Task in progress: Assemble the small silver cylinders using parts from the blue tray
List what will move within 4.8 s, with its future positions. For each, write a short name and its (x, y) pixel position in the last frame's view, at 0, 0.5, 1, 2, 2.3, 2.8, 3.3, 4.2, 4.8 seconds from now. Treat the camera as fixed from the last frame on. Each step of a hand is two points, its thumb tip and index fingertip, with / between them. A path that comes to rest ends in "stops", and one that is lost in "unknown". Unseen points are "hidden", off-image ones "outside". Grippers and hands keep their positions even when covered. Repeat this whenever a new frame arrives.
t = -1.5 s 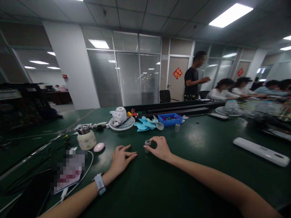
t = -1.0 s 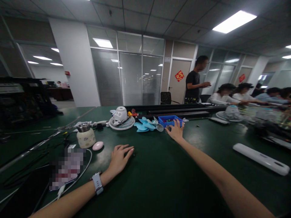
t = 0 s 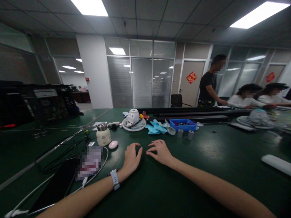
small silver cylinder: (191, 135) hidden hidden (192, 134) (177, 142) (155, 154) (152, 154) (192, 135) (192, 135)
left hand: (141, 148)/(140, 147) (142, 148)/(140, 147) (142, 149)/(140, 147) (143, 149)/(141, 148) (145, 151)/(143, 149) (151, 156)/(156, 149) (147, 149)/(149, 146) (147, 157)/(150, 152) (141, 149)/(142, 148)
right hand: (149, 152)/(148, 151) (183, 130)/(183, 130) (181, 128)/(181, 128) (189, 136)/(191, 130) (174, 144)/(176, 137) (151, 159)/(151, 152) (150, 161)/(150, 150) (190, 136)/(193, 131) (145, 157)/(145, 155)

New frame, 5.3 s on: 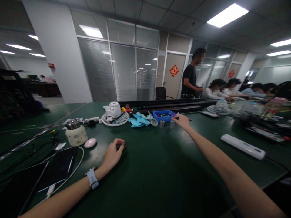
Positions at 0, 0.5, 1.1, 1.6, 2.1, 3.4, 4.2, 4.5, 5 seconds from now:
small silver cylinder: (162, 124) (162, 124) (162, 124) (163, 124) (137, 145) (165, 123) (163, 125) stops
left hand: (123, 144)/(123, 142) (123, 145)/(124, 143) (124, 145)/(124, 143) (124, 146)/(125, 143) (130, 144)/(129, 139) (129, 148)/(127, 142) (124, 144)/(125, 147) (123, 144)/(125, 150) (121, 144)/(124, 152)
right hand: (172, 119)/(173, 119) (172, 120)/(173, 120) (174, 122)/(172, 119) (160, 124)/(161, 119) (136, 150)/(135, 134) (163, 122)/(163, 119) (128, 153)/(129, 149) (147, 129)/(148, 129) (164, 118)/(164, 119)

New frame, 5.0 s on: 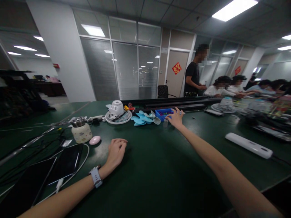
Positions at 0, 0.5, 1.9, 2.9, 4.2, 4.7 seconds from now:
small silver cylinder: hidden hidden (140, 142) (139, 143) (174, 123) (174, 123)
left hand: (125, 142)/(127, 149) (129, 140)/(130, 147) (136, 148)/(141, 140) (130, 151)/(136, 145) (125, 145)/(126, 138) (126, 145)/(127, 138)
right hand: (167, 117)/(167, 117) (167, 117)/(167, 118) (137, 148)/(135, 133) (136, 147)/(137, 131) (131, 147)/(130, 143) (158, 122)/(157, 122)

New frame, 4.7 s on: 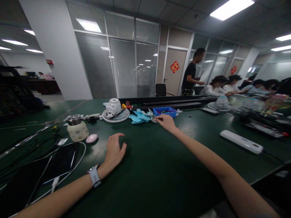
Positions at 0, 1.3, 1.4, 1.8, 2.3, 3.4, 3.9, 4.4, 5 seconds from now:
small silver cylinder: hidden (163, 121) (163, 120) (146, 133) (139, 143) (161, 120) stops
left hand: (124, 142)/(124, 136) (124, 142)/(124, 137) (124, 143)/(124, 137) (130, 142)/(131, 135) (134, 147)/(140, 139) (131, 147)/(133, 142) (125, 140)/(124, 134) stops
right hand: (155, 120)/(154, 119) (161, 121)/(165, 117) (161, 120)/(165, 118) (146, 133)/(149, 128) (137, 145)/(138, 140) (157, 119)/(161, 118) (149, 124)/(149, 119) (128, 141)/(129, 140) (160, 114)/(162, 115)

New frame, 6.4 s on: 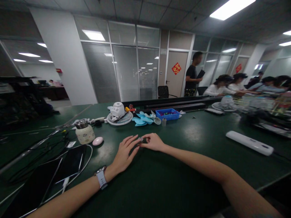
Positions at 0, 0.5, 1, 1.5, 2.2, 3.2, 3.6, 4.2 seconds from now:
small silver cylinder: (141, 142) (143, 142) (164, 123) (168, 123) stops
left hand: (137, 148)/(141, 139) (138, 144)/(142, 137) (134, 149)/(137, 144) (134, 149)/(137, 144) (129, 144)/(129, 142) (131, 146)/(131, 143) stops
right hand: (139, 145)/(140, 140) (139, 146)/(140, 142) (160, 123)/(164, 121) (167, 122)/(171, 121) (135, 147)/(133, 145) (169, 118)/(169, 118) (170, 119)/(169, 119) (158, 123)/(159, 120)

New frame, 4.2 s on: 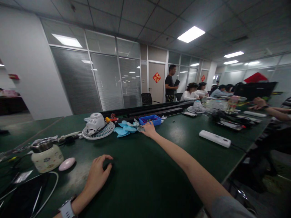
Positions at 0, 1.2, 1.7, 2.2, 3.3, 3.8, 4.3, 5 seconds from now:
small silver cylinder: (142, 130) (125, 154) (129, 156) (126, 157) (126, 158) (129, 153) (153, 132) (154, 133)
left hand: (111, 163)/(112, 159) (119, 159)/(119, 152) (127, 151)/(127, 149) (118, 165)/(116, 159) (121, 167)/(118, 161) (121, 167)/(119, 161) (121, 166)/(118, 161) (111, 157)/(109, 157)
right hand: (141, 131)/(142, 128) (123, 164)/(119, 147) (124, 164)/(123, 144) (123, 165)/(122, 147) (123, 165)/(122, 151) (126, 159)/(126, 146) (151, 134)/(153, 129) (120, 170)/(117, 161)

